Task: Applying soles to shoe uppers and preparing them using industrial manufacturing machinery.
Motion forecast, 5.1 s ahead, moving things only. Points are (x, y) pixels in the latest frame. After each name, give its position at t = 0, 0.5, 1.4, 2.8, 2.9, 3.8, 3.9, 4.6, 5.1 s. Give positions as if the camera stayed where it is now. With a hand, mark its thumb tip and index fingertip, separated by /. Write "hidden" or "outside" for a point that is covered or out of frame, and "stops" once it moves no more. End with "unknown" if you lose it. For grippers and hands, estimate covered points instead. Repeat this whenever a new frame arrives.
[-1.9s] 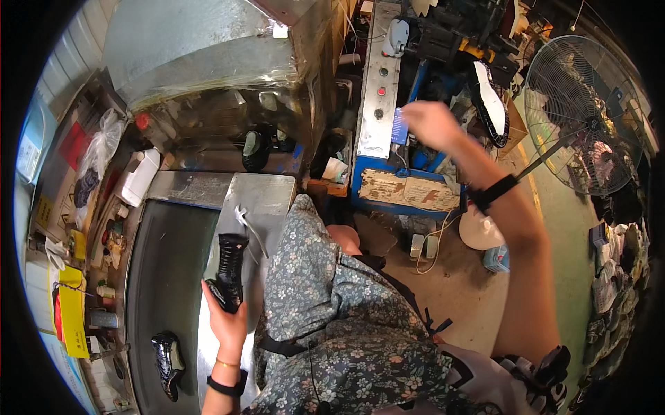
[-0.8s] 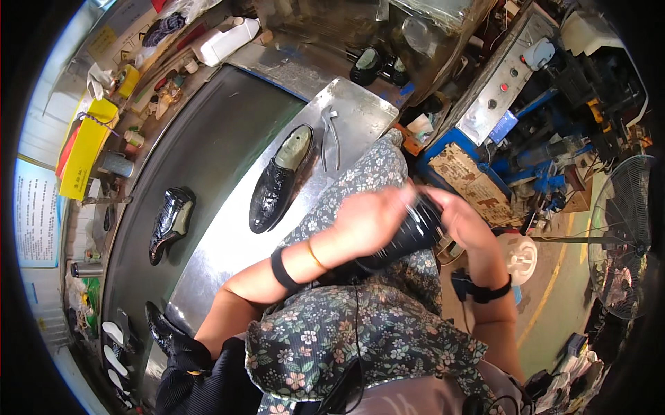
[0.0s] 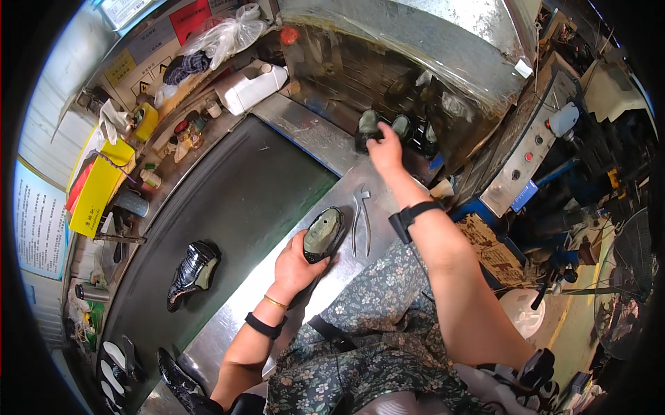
black patent loafer on a last: (318, 247) (448, 249) (597, 204) hidden hidden hidden hidden hidden hidden
black patent loafer on a last: (193, 274) (193, 274) (193, 274) (218, 255) (221, 255) (405, 317) (398, 314) (397, 307) (383, 301)
left hand: (326, 260)/(305, 231) (405, 274)/(404, 240) (362, 290)/(366, 272) (218, 275)/(208, 269) (223, 277)/(217, 270) (415, 269)/(410, 248) (409, 274)/(405, 248) (410, 264)/(410, 245) (375, 256)/(360, 256)
right hand: (367, 140)/(378, 126) (462, 278)/(460, 232) (580, 218)/(597, 204) (447, 245)/(446, 234) (436, 243)/(433, 232) (416, 284)/(416, 265) (411, 295)/(410, 282) (403, 282)/(415, 276) (387, 284)/(402, 264)

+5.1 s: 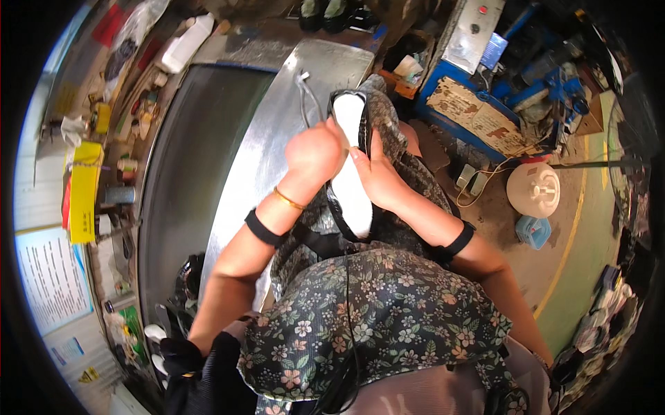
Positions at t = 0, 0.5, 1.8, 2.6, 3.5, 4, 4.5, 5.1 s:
black patent loafer on a last: (350, 166) (339, 165) (310, 220) (351, 200) (377, 204) (373, 209) (372, 210) (347, 199)
metal lasting pliers: (308, 95) (308, 95) (309, 92) (383, 193) (387, 215) (417, 175) (407, 180) (361, 197)
left hand: (335, 124)/(322, 132) (307, 112)/(338, 117) (321, 247)/(323, 199) (361, 227)/(356, 190) (383, 192)/(382, 208) (386, 198)/(371, 200) (386, 205)/(360, 198) (339, 229)/(345, 189)
right hand: (353, 149)/(370, 129) (368, 128)/(365, 128) (305, 121)/(314, 101) (403, 221)/(405, 225) (397, 237)/(409, 231) (419, 190)/(427, 201) (412, 197)/(419, 210) (370, 215)/(383, 215)

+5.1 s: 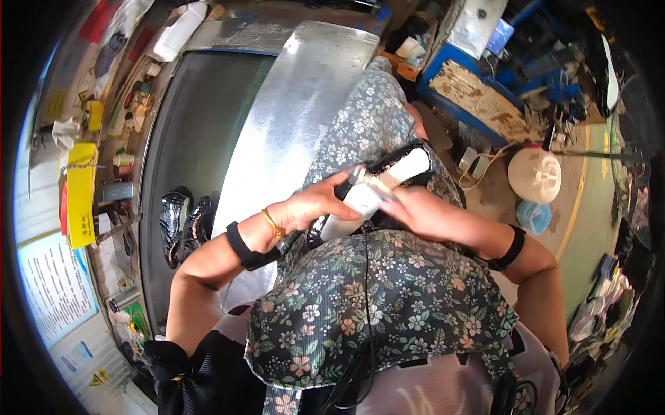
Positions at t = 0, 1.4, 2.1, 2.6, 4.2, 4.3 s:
black patent loafer on a last: (608, 78) (611, 59) outside outside outside outside
black patent loafer on a last: (371, 194) (315, 100) (315, 100) (315, 100) (611, 67) (607, 64)
metal lasting pliers: (376, 187) (320, 71) stops
left hand: (353, 218)/(356, 176) (366, 174)/(371, 165) (301, 30)/(348, 51) (286, 15)/(264, 3) (349, 149)/(352, 138) (356, 151)/(358, 139)
right hand: (384, 205)/(396, 204) (592, 82)/(612, 74) (442, 93)/(442, 58) (435, 144)/(434, 130) (597, 73)/(604, 57) (592, 70)/(597, 52)

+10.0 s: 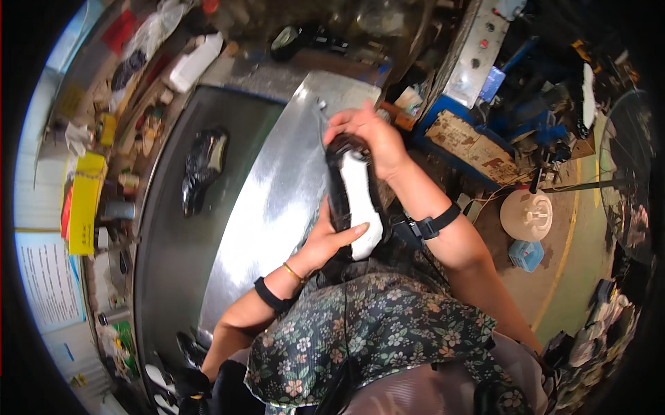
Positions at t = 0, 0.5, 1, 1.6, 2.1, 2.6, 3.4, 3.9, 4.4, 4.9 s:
black patent loafer on a last: (586, 98) (588, 89) (473, 101) (367, 217) (314, 52) stops
black patent loafer on a last: (355, 197) (277, 171) (280, 161) (280, 161) (277, 169) (518, 96) (593, 97) (586, 79) (590, 72) (585, 60)
left hand: (364, 226)/(347, 196) (298, 229)/(278, 198) (359, 134)/(372, 126) (278, 189)/(271, 173) (284, 160)/(263, 153) (377, 201)/(372, 160) (362, 221)/(362, 201) (349, 213)/(348, 196) (302, 198)/(300, 184) (233, 159)/(208, 142)
right hand: (368, 100)/(332, 126) (572, 100)/(590, 88) (448, 179)/(493, 128) (415, 202)/(394, 184) (301, 100)/(309, 83) (517, 146)/(530, 105) (568, 104)/(582, 91) (571, 90)/(580, 76) (578, 80)/(585, 64) (583, 84)/(585, 68)

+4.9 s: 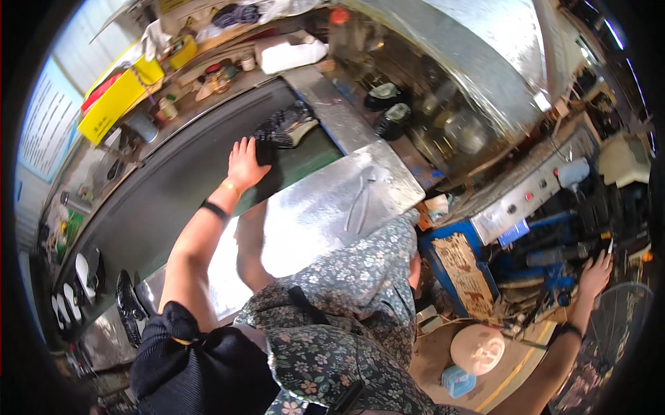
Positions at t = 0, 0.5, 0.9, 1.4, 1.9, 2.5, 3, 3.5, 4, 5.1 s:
black patent loafer on a last: (603, 251) hidden hidden hidden hidden (579, 297) (579, 297) (579, 297) (579, 297) (520, 263)
black patent loafer on a last: (284, 129) (301, 152) (380, 291) (378, 298) (361, 296) (369, 300) (350, 277) (357, 278) (360, 282) (306, 232)
left hand: (269, 168)/(258, 137) (277, 177)/(282, 174) (381, 238)/(400, 255) (401, 258)/(407, 245) (385, 266)/(390, 246) (391, 246)/(399, 238) (354, 257)/(340, 240) (382, 206)/(364, 227) (344, 307)/(350, 267) (385, 267)/(395, 262)
right hand: (590, 264)/(600, 251) (433, 273)/(434, 266) (387, 288)/(414, 249) (385, 278)/(415, 247) (390, 275)/(370, 272) (376, 291)/(387, 273) (359, 272)/(380, 256) (410, 219)/(395, 223) (406, 210)/(386, 210) (486, 293)/(524, 276)

